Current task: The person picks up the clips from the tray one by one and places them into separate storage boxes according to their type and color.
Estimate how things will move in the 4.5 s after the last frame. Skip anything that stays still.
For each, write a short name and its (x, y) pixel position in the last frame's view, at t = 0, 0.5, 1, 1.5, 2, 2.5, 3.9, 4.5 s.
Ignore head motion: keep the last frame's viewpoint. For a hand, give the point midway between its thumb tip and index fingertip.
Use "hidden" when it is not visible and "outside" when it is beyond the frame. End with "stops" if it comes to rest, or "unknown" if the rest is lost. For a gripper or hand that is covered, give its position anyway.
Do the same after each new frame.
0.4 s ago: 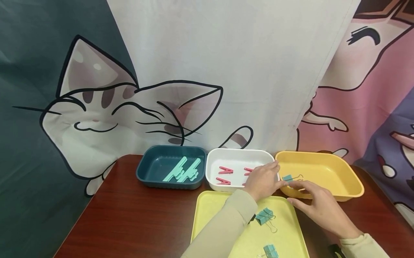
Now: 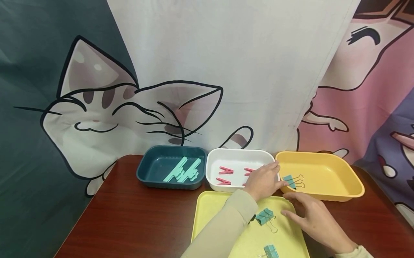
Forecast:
teal binder clip: (265, 216) (265, 216) (265, 216) (264, 215) (264, 216) (266, 216) (285, 209) (292, 205)
right hand: (283, 206) (269, 215) (263, 217) (260, 220) (261, 219) (263, 220) (284, 213) (291, 208)

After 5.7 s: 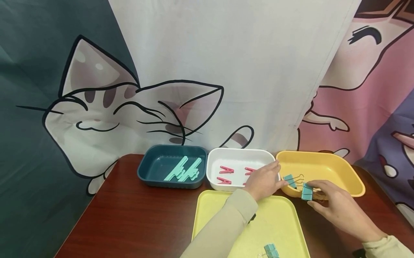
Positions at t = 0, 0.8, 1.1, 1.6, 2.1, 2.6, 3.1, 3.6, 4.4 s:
teal binder clip: (308, 193) (315, 182) (315, 180) (315, 177) (314, 179) (312, 181) stops
right hand: (309, 196) (316, 184) (317, 182) (316, 179) (316, 181) (313, 183) (312, 185) (312, 185) (316, 181)

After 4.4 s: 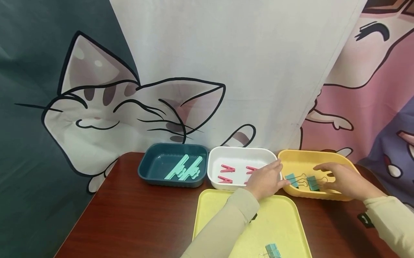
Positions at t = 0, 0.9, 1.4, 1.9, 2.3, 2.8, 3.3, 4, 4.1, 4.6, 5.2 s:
right hand: (319, 181) (309, 193) (294, 214) (284, 230) (277, 243) (271, 252) (269, 256) outside outside (270, 257) (274, 254)

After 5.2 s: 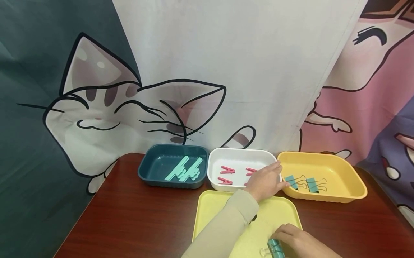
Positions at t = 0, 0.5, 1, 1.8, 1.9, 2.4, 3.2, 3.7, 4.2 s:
teal binder clip: (276, 249) (280, 244) (285, 238) (293, 219) (295, 215) (302, 204) (307, 188) (309, 178) (312, 171)
right hand: (274, 255) (280, 250) (282, 241) (293, 222) (295, 219) (303, 208) (309, 191) (311, 180) (315, 174)

